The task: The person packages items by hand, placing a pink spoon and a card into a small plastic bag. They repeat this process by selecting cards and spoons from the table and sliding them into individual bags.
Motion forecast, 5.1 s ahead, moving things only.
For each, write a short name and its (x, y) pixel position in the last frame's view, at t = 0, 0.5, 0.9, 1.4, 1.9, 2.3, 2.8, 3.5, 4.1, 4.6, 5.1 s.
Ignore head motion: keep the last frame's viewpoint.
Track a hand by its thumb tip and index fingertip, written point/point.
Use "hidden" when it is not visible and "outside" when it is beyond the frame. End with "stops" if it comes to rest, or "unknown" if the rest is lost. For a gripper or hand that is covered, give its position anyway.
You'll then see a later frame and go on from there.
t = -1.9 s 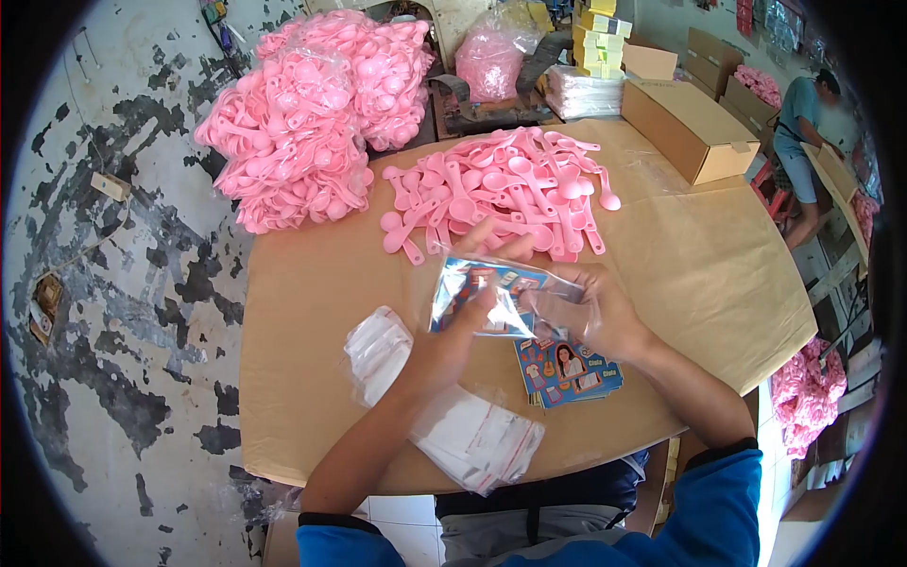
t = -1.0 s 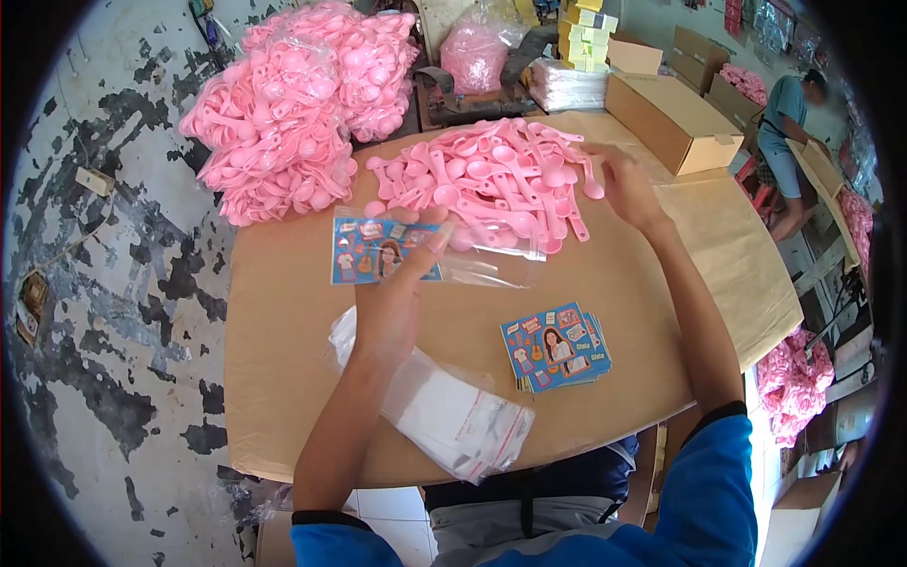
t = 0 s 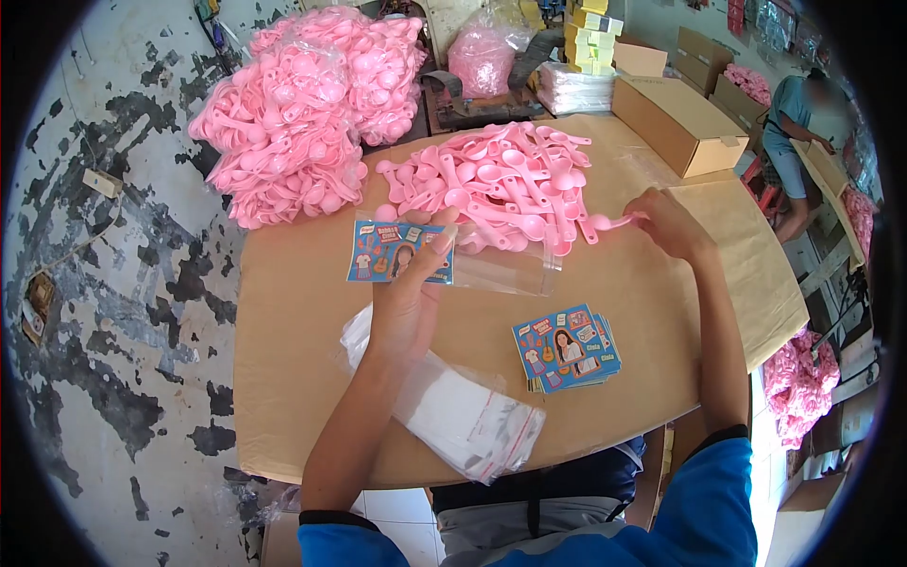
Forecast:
blue picture card: (401, 252) (418, 257) (502, 217) (491, 272) (484, 302) (474, 319) (473, 337) (483, 307) (475, 294) (479, 290) (496, 312)
clear plastic bag: (461, 259) (477, 259) (541, 194) (483, 258) (482, 274) (479, 287) (483, 301) (483, 277) (476, 271) (479, 264) (497, 289)
pink plastic spoon: (614, 221) (534, 250) (553, 190) (480, 251) (477, 261) (471, 277) (484, 289) (485, 266) (474, 257) (468, 244) (491, 260)
left hand: (437, 239)/(427, 208) (454, 250)/(438, 209) (413, 222)/(438, 208) (511, 283)/(484, 227) (464, 243)/(477, 226) (458, 249)/(466, 226) (466, 264)/(472, 239) (457, 231)/(464, 210) (447, 226)/(471, 225) (457, 234)/(474, 224) (479, 257)/(489, 236)
right hand: (637, 218)/(629, 214) (589, 260)/(571, 252) (592, 153)/(582, 156) (473, 199)/(486, 211) (495, 208)/(486, 193) (471, 231)/(467, 210) (490, 245)/(490, 229) (645, 154)/(637, 147) (521, 257)/(501, 225) (493, 253)/(481, 225) (520, 252)/(503, 239)

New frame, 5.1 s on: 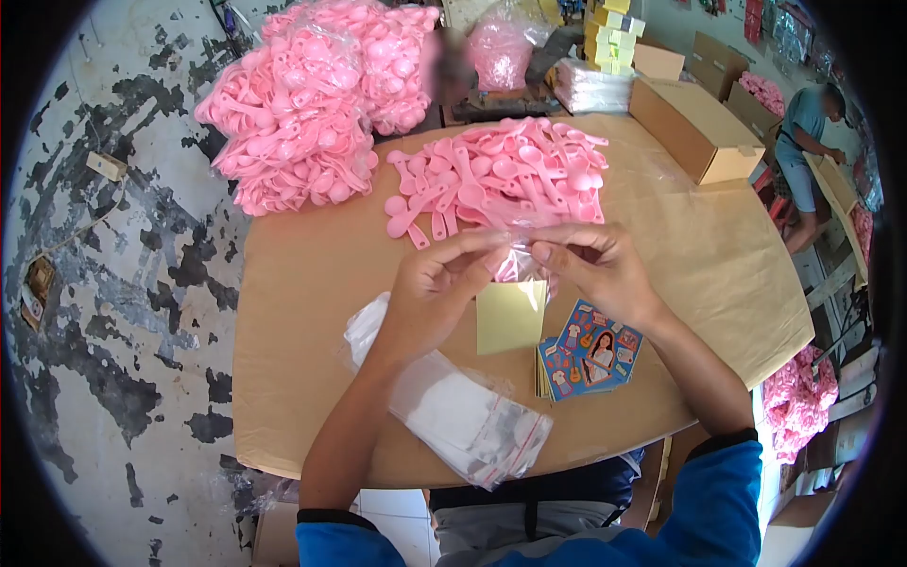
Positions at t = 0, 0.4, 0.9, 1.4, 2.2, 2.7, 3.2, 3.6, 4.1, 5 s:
blue picture card: (510, 316) (507, 319) (495, 347) (501, 327) hidden hidden hidden hidden hidden hidden
clear plastic bag: (513, 292) (509, 303) (498, 328) (504, 309) hidden hidden hidden hidden hidden hidden
pink plastic spoon: (513, 265) (500, 281) (500, 298) (492, 277) hidden hidden hidden hidden hidden hidden
blue picture card: (599, 343) (599, 343) (599, 343) (599, 343) (599, 343) (599, 343) (599, 343) (593, 323) (570, 264) (535, 260)
clear plastic bag: hidden hidden hidden (452, 423) (452, 423) (447, 426) (536, 290) (492, 248) (495, 256) (488, 256)
left hand: (496, 258)/(507, 236) (478, 278)/(504, 269) (463, 299)/(478, 307) (488, 318)/(473, 280) (438, 346)/(438, 331) (436, 432)/(454, 415) (512, 280)/(533, 263) (496, 253)/(496, 228) (513, 266)/(508, 236) (516, 266)/(516, 236)
right hand: (539, 255)/(521, 240) (551, 279)/(529, 267) (558, 302)/(532, 311) (538, 274)/(522, 239) (583, 388)/(583, 368) (483, 385)/(490, 376) (564, 289)/(562, 295) (606, 333)/(604, 311) (579, 271)/(560, 262) (564, 283)/(548, 274)

